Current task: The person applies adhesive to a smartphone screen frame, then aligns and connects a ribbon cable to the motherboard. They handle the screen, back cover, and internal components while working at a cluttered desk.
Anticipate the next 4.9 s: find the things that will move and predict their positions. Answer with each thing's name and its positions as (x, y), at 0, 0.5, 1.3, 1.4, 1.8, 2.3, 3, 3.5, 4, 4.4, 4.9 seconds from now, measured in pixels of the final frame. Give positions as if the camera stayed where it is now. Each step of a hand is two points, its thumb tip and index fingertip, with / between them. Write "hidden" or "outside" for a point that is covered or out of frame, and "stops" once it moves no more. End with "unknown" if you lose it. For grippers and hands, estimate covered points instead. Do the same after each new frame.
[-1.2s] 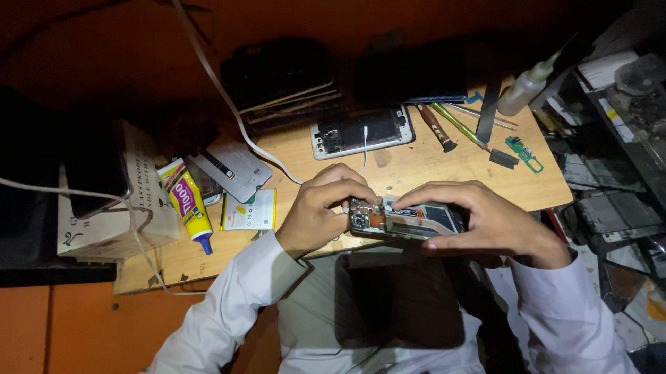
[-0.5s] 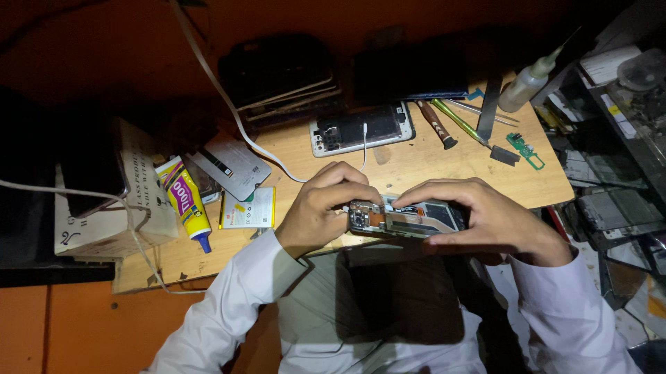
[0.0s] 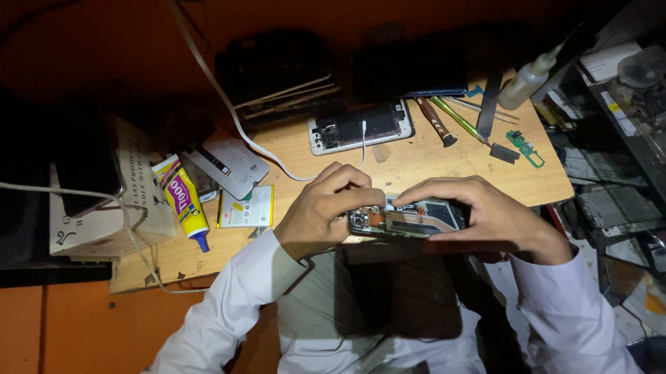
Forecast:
opened smartphone with exposed motherboard: (406, 217) (406, 217) (404, 221) (404, 221) (403, 222) (404, 221) (402, 223) (394, 204) (379, 206) (375, 204) (372, 206)
left hand: (370, 218)/(382, 200) (379, 232)/(382, 201) (360, 224)/(380, 208) (362, 218)/(380, 208) (363, 220)/(376, 204) (371, 225)/(374, 204) (364, 220)/(369, 213) (341, 173)/(357, 156) (356, 191)/(356, 173) stops
right hand: (425, 249)/(400, 206) (425, 250)/(399, 206) (430, 253)/(400, 208) (430, 255)/(400, 209) (428, 255)/(400, 210) (428, 256)/(399, 211) (430, 259)/(399, 213) (400, 242)/(406, 185) (392, 212)/(393, 174) (383, 204)/(389, 189) (372, 201)/(383, 201)

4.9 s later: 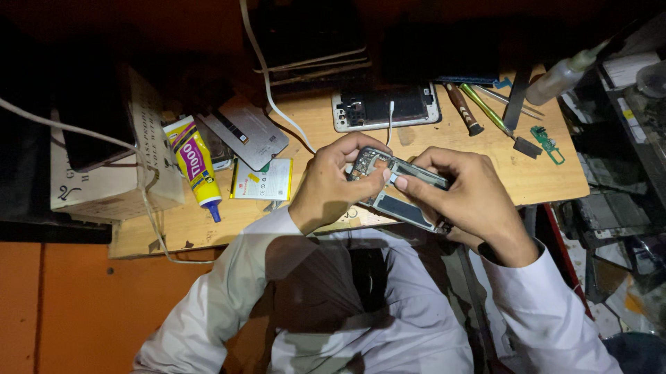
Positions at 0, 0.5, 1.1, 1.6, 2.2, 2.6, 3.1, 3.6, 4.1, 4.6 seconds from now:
left hand: (386, 174)/(385, 156) (383, 173)/(383, 154) (382, 173)/(381, 153) (381, 169)/(384, 152) (384, 170)/(387, 149) (382, 166)/(384, 146) (391, 177)/(386, 150) (396, 185)/(384, 153) (393, 183)/(382, 153) (392, 180)/(383, 153)
right hand: (402, 182)/(411, 184) (396, 178)/(410, 185) (388, 177)/(410, 177) (394, 176)/(403, 181) (392, 174)/(407, 185) (415, 180)/(401, 173) (405, 180)/(411, 174) (405, 182)/(410, 176) (404, 185)/(413, 173) (398, 181)/(413, 176)

